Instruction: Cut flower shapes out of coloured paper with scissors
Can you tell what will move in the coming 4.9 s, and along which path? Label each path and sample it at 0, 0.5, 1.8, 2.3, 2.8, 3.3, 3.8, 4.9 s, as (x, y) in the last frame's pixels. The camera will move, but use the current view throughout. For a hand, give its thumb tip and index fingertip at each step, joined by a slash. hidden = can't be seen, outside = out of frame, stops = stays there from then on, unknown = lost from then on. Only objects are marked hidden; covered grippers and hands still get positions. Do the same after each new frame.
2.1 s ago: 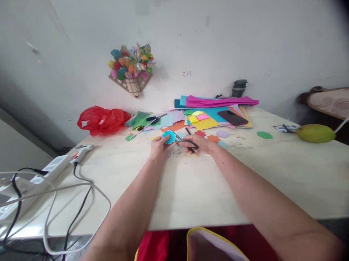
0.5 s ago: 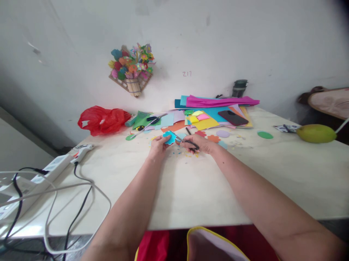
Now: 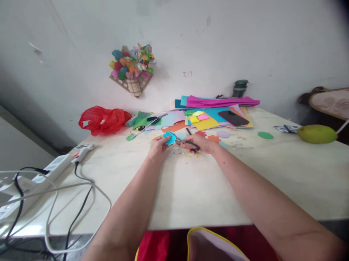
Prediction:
black-handled scissors: (186, 142) (186, 143) (185, 143) (183, 140) (180, 141) (178, 141) (178, 140) (185, 135)
right hand: (181, 149)/(183, 148) (181, 150)/(183, 149) (181, 150)/(180, 146) (177, 145)/(178, 144) (172, 142)/(176, 145) (171, 141)/(175, 145) (170, 141)/(175, 144) (175, 136)/(181, 135)

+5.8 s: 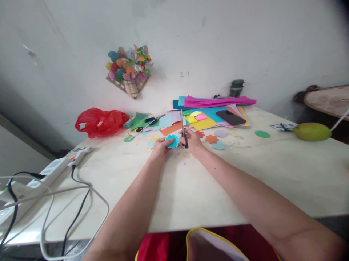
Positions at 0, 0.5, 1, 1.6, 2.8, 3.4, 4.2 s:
black-handled scissors: (184, 134) (184, 135) (185, 138) (184, 143) stops
left hand: (175, 139)/(173, 140) (172, 137)/(171, 139) (170, 136)/(169, 137) stops
right hand: (179, 139)/(181, 133) (176, 140)/(180, 134) (180, 143)/(184, 144) (179, 149)/(184, 149) stops

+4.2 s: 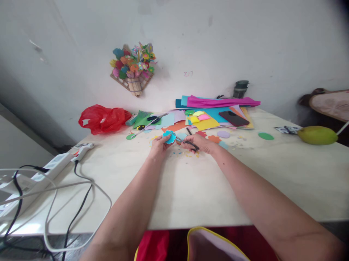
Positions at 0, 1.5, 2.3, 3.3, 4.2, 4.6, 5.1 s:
black-handled scissors: (185, 142) (184, 141) (177, 140) (176, 140) (183, 138) stops
right hand: (181, 148)/(184, 148) (179, 148)/(181, 145) (170, 141)/(175, 144) (167, 143)/(173, 143) (176, 138)/(179, 142) (180, 142)/(183, 145) (175, 143)/(182, 145)

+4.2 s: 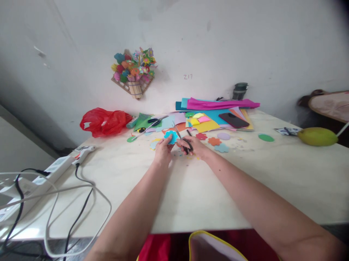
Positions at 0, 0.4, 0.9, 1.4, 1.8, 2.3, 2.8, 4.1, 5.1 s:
bright blue paper flower: (171, 137) (170, 138) (170, 138) (170, 139) (170, 139) (170, 138) (172, 140) (174, 143) (173, 144)
black-handled scissors: (184, 141) (185, 141) (183, 142) (182, 143) (182, 143) (182, 142) (187, 142) (190, 144) (191, 145)
left hand: (172, 135)/(169, 138) (171, 135)/(169, 136) (170, 136)/(169, 136) (171, 136)/(169, 137) (171, 136)/(169, 138) (171, 136)/(169, 137) (173, 138)/(171, 138) (176, 141)/(174, 142) (175, 143)/(175, 143)
right hand: (177, 141)/(180, 144) (180, 144)/(184, 147) (176, 145)/(183, 148) (175, 145)/(181, 147) (175, 146)/(181, 147) (174, 147)/(180, 146) (182, 147)/(188, 148) (184, 150)/(191, 150) (186, 151)/(189, 151)

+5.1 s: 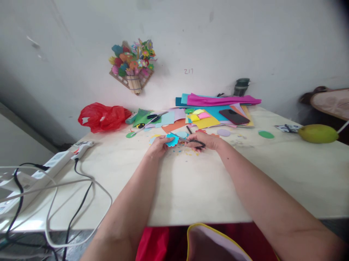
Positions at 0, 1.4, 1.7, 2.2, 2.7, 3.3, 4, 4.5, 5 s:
bright blue paper flower: (172, 140) (172, 139) (172, 139) (171, 136) (170, 134) stops
black-handled scissors: (190, 141) (190, 142) (190, 141) (186, 139) (182, 138) (179, 138) stops
left hand: (174, 139)/(174, 139) (174, 138)/(173, 139) (174, 138)/(173, 138) (173, 135)/(172, 135) (171, 132)/(168, 134) stops
right hand: (185, 147)/(189, 147) (186, 148)/(186, 147) (186, 148)/(186, 147) (183, 145)/(184, 145) (177, 138)/(179, 143) (175, 137)/(176, 143) (173, 137)/(175, 143) (170, 140)/(174, 142) (170, 140)/(174, 142)

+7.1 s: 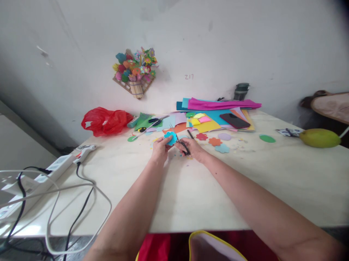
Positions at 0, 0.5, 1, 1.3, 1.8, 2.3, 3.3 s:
bright blue paper flower: (171, 138) (171, 139) (171, 139) (175, 142) (179, 148) (177, 142) (170, 139)
black-handled scissors: (181, 142) (181, 142) (182, 142) (188, 135) (186, 136) (188, 136) (188, 141)
left hand: (173, 136)/(170, 139) (173, 136)/(170, 139) (173, 137)/(170, 139) (177, 141)/(175, 143) (182, 146)/(180, 147) (179, 141)/(177, 141) (173, 138)/(171, 138)
right hand: (174, 146)/(178, 146) (174, 147)/(178, 146) (174, 146)/(179, 145) (181, 141)/(185, 137) (183, 144)/(183, 137) (183, 139)/(185, 134) (183, 145)/(188, 147)

